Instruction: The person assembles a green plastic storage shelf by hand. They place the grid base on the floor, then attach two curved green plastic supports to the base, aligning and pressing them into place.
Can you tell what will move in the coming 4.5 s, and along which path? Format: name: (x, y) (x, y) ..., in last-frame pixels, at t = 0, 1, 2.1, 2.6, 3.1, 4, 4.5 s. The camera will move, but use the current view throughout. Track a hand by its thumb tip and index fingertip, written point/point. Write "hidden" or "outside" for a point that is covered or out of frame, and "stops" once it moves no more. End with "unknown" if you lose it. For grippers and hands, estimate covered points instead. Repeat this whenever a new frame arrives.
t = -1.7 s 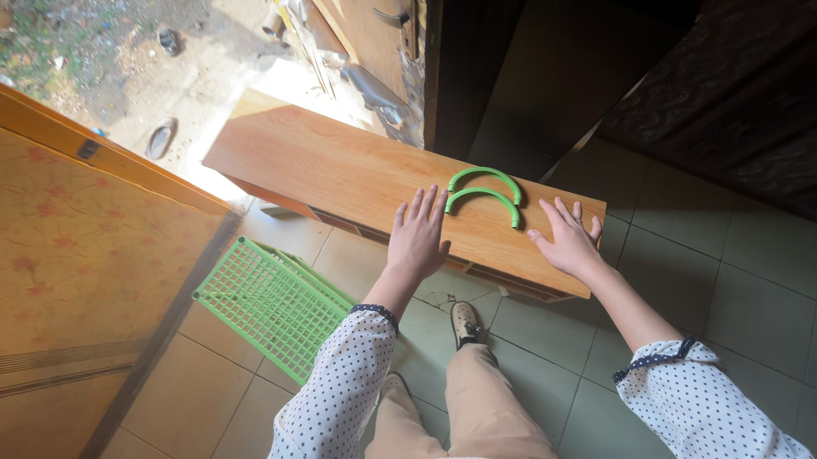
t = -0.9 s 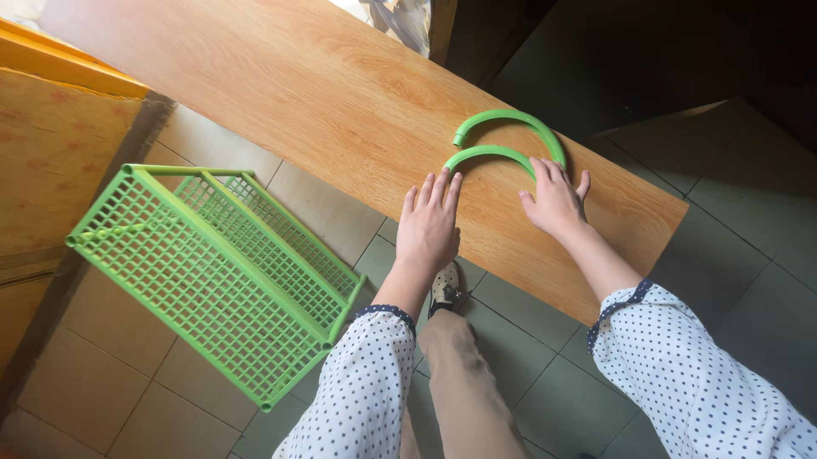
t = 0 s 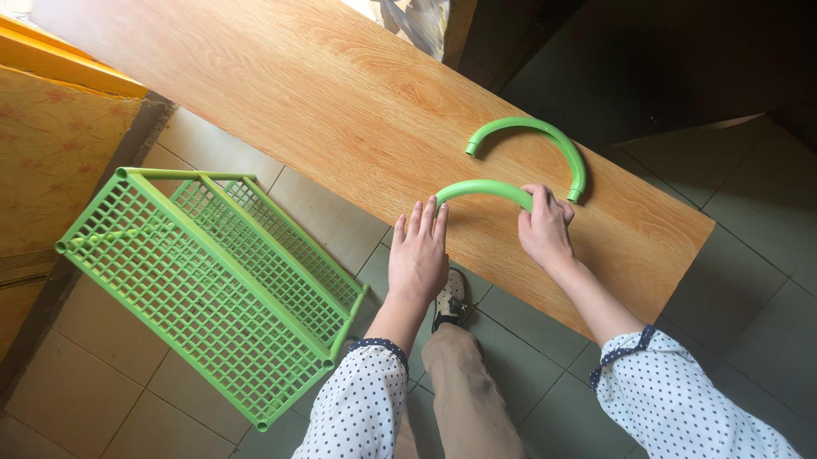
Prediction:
curved green plastic support: (485, 186) (170, 403) outside outside outside outside outside
left hand: (434, 249)/(440, 201) (245, 340)/(240, 331) outside/(267, 458) outside outside outside outside/(302, 452)
right hand: (528, 211)/(526, 191) (304, 331)/(284, 312) outside/(280, 453) (305, 434)/(300, 405) (305, 438)/(296, 409) (315, 425)/(296, 398) (313, 416)/(310, 383)

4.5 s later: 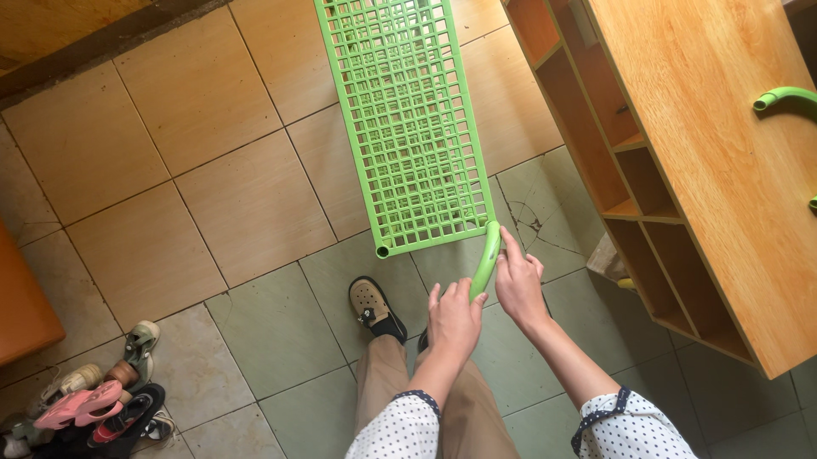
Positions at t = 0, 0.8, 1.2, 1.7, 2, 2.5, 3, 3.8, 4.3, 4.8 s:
curved green plastic support: (481, 279) (494, 280) (470, 276) (470, 269) (499, 277) (505, 286) (474, 287) (434, 302) (423, 280) (427, 268)
left hand: (483, 295)/(470, 283) (500, 303)/(486, 294) (474, 292)/(462, 280) (472, 283)/(459, 272) (505, 293)/(490, 285) (509, 306)/(495, 301) (480, 299)/(465, 292) (410, 320)/(415, 303) (379, 291)/(393, 274) (382, 276)/(396, 262)
right hand: (502, 256)/(503, 227) (492, 250)/(516, 227) (488, 242)/(520, 233) (488, 244)/(513, 217) (508, 244)/(536, 222) (501, 249)/(519, 233) (491, 247)/(509, 245) (430, 304)/(438, 284) (412, 289)/(423, 274) (419, 275)/(431, 263)

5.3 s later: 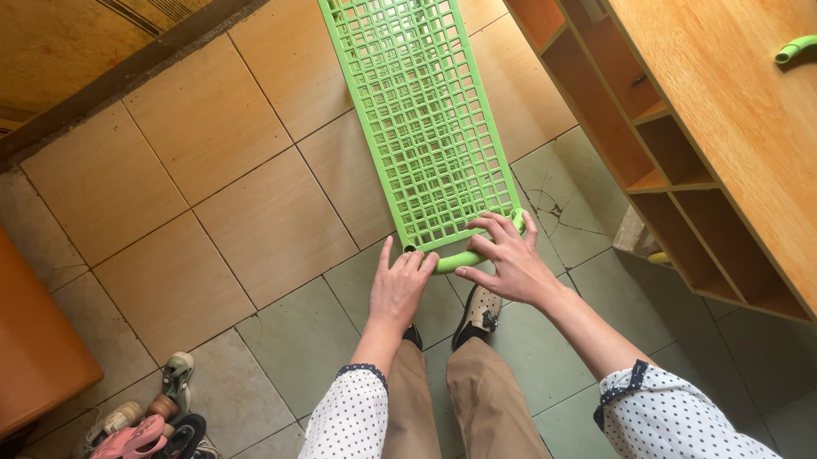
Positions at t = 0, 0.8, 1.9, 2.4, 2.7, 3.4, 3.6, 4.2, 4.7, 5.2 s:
curved green plastic support: (465, 259) (471, 253) (485, 245) (494, 242) (494, 242) (494, 237) (497, 236) (495, 238) (517, 258) (517, 258)
left hand: (420, 272)/(432, 253) (407, 275)/(397, 243) (422, 272)/(416, 253) (399, 272)/(421, 229) (399, 275)/(419, 228) (405, 273)/(418, 225) (404, 276)/(418, 227) (415, 277)/(420, 227) (417, 281)/(425, 226) (420, 277)/(430, 219)
right hand: (459, 273)/(475, 255) (457, 266)/(473, 247) (445, 275)/(446, 247) (438, 271)/(430, 251) (441, 271)/(431, 253) (432, 265)/(436, 250) (430, 264)/(434, 250) (430, 269)/(432, 247) (443, 259)/(453, 216) (440, 256)/(460, 212)

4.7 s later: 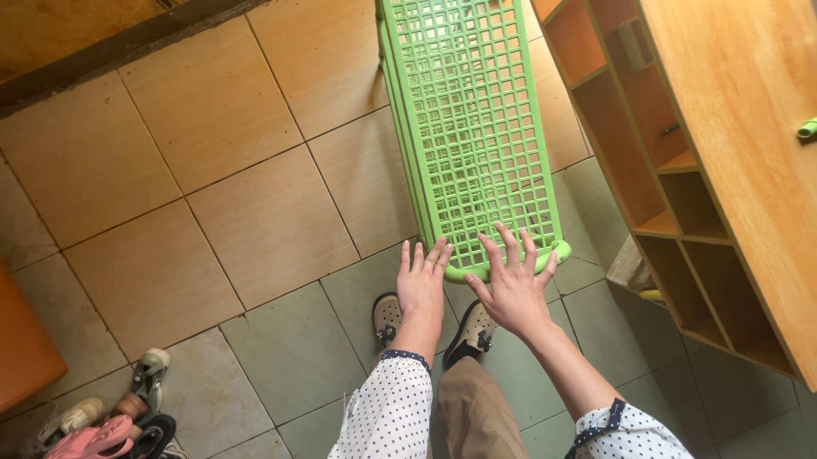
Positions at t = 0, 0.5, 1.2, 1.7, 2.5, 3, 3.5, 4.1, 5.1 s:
curved green plastic support: (808, 129) (808, 129) (808, 129) (808, 129) (808, 129) (808, 129) (808, 129) (808, 129) outside
left hand: (432, 298)/(448, 244) (440, 294)/(457, 238) (643, 305)/(702, 192) unknown
right hand: (467, 279)/(482, 237) (462, 276)/(486, 235) (815, 281)/outside unknown

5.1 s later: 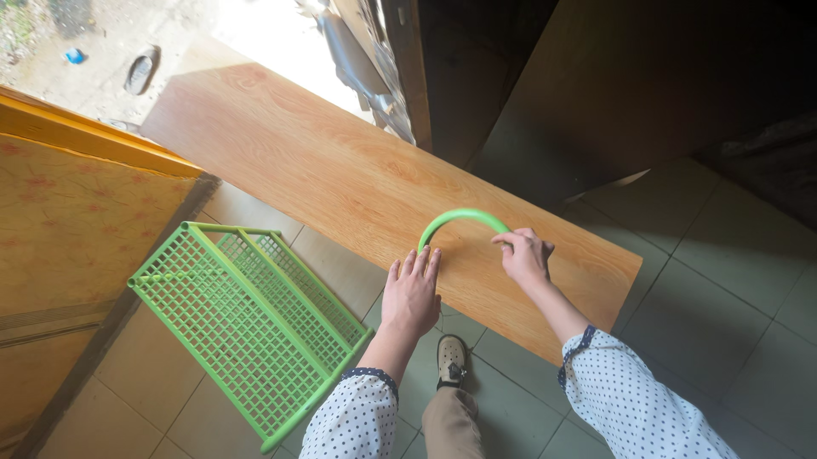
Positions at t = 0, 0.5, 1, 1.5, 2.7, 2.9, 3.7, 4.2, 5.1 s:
curved green plastic support: (467, 213) (379, 215) (210, 294) (120, 328) (90, 242) (110, 228) (175, 200) (198, 201) (205, 204)
left hand: (436, 299)/(434, 248) (320, 325)/(289, 275) (94, 431)/(12, 397) outside outside outside (73, 228)/(66, 212) (94, 217)/(90, 197) (96, 218)/(100, 206)
right hand: (505, 249)/(496, 243) (405, 268)/(388, 270) (136, 413)/(123, 421) outside (11, 291)/outside (57, 267)/(45, 241) (157, 201)/(154, 177) (159, 187)/(156, 167) (159, 178)/(153, 170)

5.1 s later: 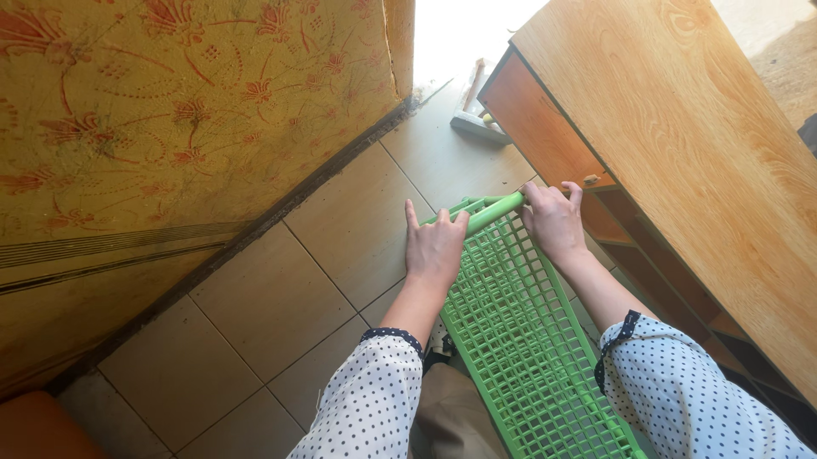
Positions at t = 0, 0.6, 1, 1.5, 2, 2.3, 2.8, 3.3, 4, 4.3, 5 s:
curved green plastic support: (481, 219) (503, 247) (527, 258) (489, 246) (485, 241) (481, 246) (471, 242) (474, 247) (466, 236) (458, 241) (453, 237)
left hand: (450, 238)/(459, 223) (488, 276)/(482, 253) (534, 289)/(515, 276) (471, 263)/(470, 248) (468, 256)/(466, 242) (449, 261)/(452, 243) (415, 262)/(418, 250) (422, 272)/(420, 256) (405, 285)/(388, 255) stops
right hand: (523, 206)/(524, 193) (516, 204)/(525, 198) (521, 202)/(521, 194) (517, 202)/(521, 198) (518, 205)/(521, 197) (517, 206)/(522, 201) (521, 208)/(522, 199) (522, 211)/(524, 201) (410, 272)/(410, 253) (404, 277)/(405, 265) (402, 267)/(404, 256)

